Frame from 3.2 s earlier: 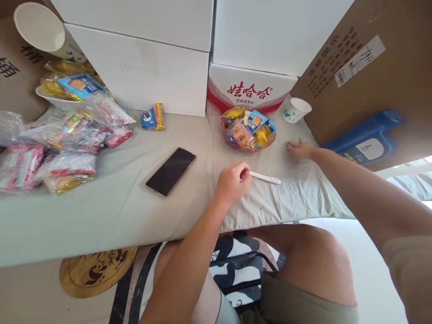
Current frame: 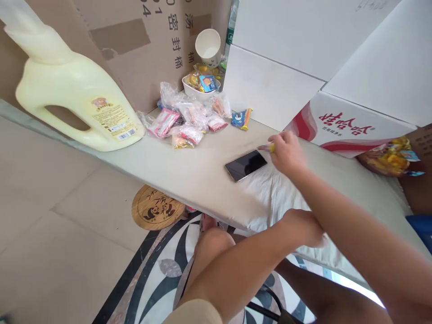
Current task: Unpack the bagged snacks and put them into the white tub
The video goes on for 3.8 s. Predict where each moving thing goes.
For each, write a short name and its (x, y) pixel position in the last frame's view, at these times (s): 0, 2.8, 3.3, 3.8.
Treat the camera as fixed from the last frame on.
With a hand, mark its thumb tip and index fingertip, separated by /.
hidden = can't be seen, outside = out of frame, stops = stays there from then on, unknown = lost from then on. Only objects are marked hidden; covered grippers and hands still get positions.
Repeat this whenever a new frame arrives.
white plastic tub: (200, 89) (193, 89) (190, 90) (193, 77)
paper bowl with blue leaf print: (209, 47) (205, 67) (199, 68) (204, 49)
right hand: (272, 151)/(265, 142) (202, 92)/(202, 96) (198, 94)/(197, 97) (194, 74)/(198, 74)

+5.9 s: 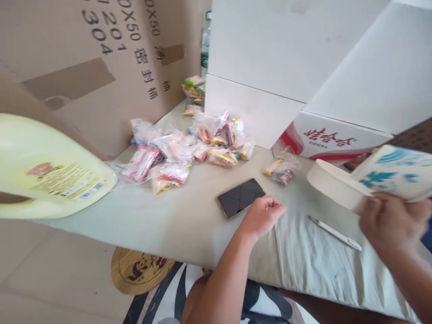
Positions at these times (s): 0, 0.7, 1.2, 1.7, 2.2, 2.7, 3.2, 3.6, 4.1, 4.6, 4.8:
white utility knife: (336, 234) (336, 234) (336, 234) (333, 227) (331, 220) (336, 221) (341, 222) (346, 223) stops
white plastic tub: (290, 115) (326, 189) (375, 203) stops
paper bowl with blue leaf print: hidden (428, 216) (379, 213) (322, 188) stops
clear plastic snack bag: (282, 167) (282, 167) (282, 167) (282, 167) (288, 160) (294, 167) (319, 230) (343, 245) (332, 239) (313, 221) (317, 227)
brown snack packet: (285, 175) (285, 175) (285, 175) (289, 172) (294, 170) (300, 167) (326, 233) (344, 255) (337, 252) (318, 236) (319, 243)
yellow snack bar: (273, 168) (273, 168) (273, 168) (273, 168) (280, 183) (289, 203) (303, 230) (330, 242) (313, 225) (299, 211) (302, 210)
left hand: (284, 209)/(279, 216) (326, 208)/(318, 199) (358, 215)/(349, 197) (293, 216)/(290, 206) (288, 177)/(286, 163) (306, 182)/(300, 160) (351, 254)/(312, 211) (369, 286)/(334, 223) (338, 246)/(339, 224) (323, 239)/(321, 231) (325, 238)/(324, 222)

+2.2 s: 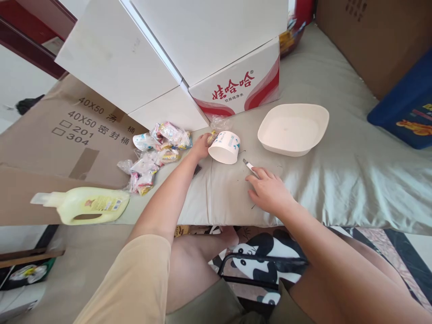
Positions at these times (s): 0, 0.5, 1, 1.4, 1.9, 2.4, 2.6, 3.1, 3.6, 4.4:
clear plastic snack bag: (215, 132) (209, 139) (215, 185) (237, 188) (232, 187) (225, 178) (228, 181) (231, 181) (230, 181) (222, 178)
brown snack packet: (212, 141) (209, 138) (221, 185) (240, 195) (236, 195) (231, 188) (233, 193) (236, 191) (235, 190) (226, 177)
yellow snack bar: (209, 155) (209, 170) (210, 189) (235, 188) (226, 180) (218, 174) (220, 172) (222, 170) (226, 177) (216, 173)
left hand: (215, 148)/(212, 137) (217, 148)/(208, 132) (220, 195)/(209, 173) (242, 212)/(236, 173) (234, 191)/(231, 173) (228, 189)/(231, 182) (227, 188)/(229, 175) (226, 188)/(232, 177) (228, 186)/(223, 168) (227, 186)/(228, 184)
right hand: (253, 189)/(247, 180) (247, 178)/(244, 158) (244, 169)/(243, 158) (238, 183)/(239, 179) (235, 203)/(226, 180) (237, 202)/(228, 184) (237, 202)/(229, 187) (239, 201)/(232, 190) (237, 200)/(230, 191) (260, 180)/(258, 174)

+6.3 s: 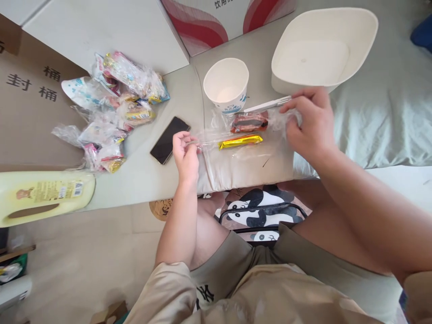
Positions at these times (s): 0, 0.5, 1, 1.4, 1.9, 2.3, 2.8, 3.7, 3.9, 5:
clear plastic snack bag: (240, 137) (231, 142) (230, 164) (224, 148) (225, 146) (223, 144) (225, 139) (239, 150) (242, 148) (225, 152)
brown snack packet: (249, 122) (245, 122) (238, 135) (238, 134) (239, 133) (244, 136) (253, 123) (276, 59) stops
yellow snack bar: (241, 141) (238, 153) (242, 169) (234, 155) (237, 149) (246, 151) (255, 136) (259, 82) stops
left hand: (197, 141)/(191, 135) (220, 141)/(215, 149) (230, 153)/(221, 159) (207, 137)/(203, 147) (207, 135)/(202, 144) (198, 133)/(195, 145) (200, 134)/(196, 144) (197, 137)/(193, 144) (199, 139)/(194, 144) (184, 135)/(181, 143)
right hand: (286, 119)/(276, 118) (254, 153)/(244, 135) (249, 158)/(228, 148) (248, 153)/(233, 141) (242, 159)/(233, 141) (250, 156)/(243, 146) (252, 144)/(255, 128) (346, 56)/(376, 21) (343, 70)/(385, 25) (251, 161)/(240, 149)

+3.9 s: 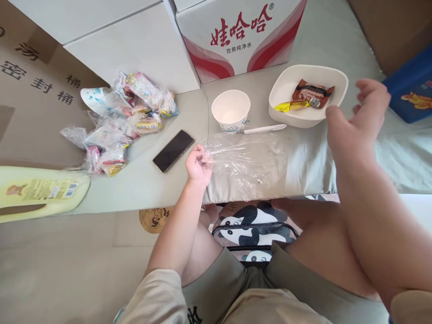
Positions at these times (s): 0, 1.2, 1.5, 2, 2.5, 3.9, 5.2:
clear plastic snack bag: (242, 165) (225, 167) (221, 164) (242, 147) (243, 147) (244, 149) (245, 150)
left hand: (203, 153)/(199, 157) (190, 148)/(186, 155) (191, 148)/(186, 150) (224, 164)/(222, 156) (217, 157)/(218, 156) (215, 158)/(218, 158) (213, 157)/(215, 157)
right hand: (325, 110)/(352, 84) (249, 177)/(239, 165) (244, 180)/(239, 180) (265, 146)/(268, 150) (267, 144)/(270, 148) (270, 142)/(272, 148) (274, 140)/(277, 146)

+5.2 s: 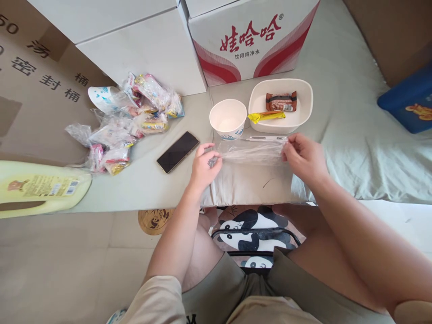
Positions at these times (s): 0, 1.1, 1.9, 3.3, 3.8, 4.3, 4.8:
clear plastic snack bag: (252, 153) (256, 182) (258, 204) (247, 166) (252, 170) (252, 172) (249, 174)
left hand: (219, 159)/(221, 159) (222, 165)/(224, 163) (237, 166)/(237, 158) (247, 160)/(246, 154) (230, 150)/(231, 159) (242, 162)/(233, 161) (244, 164)/(233, 160)
right hand: (281, 145)/(284, 150) (269, 176)/(260, 156) (253, 188)/(249, 155) (259, 165)/(255, 160) (265, 159)/(262, 162) (273, 148)/(261, 153) (278, 142)/(266, 150)

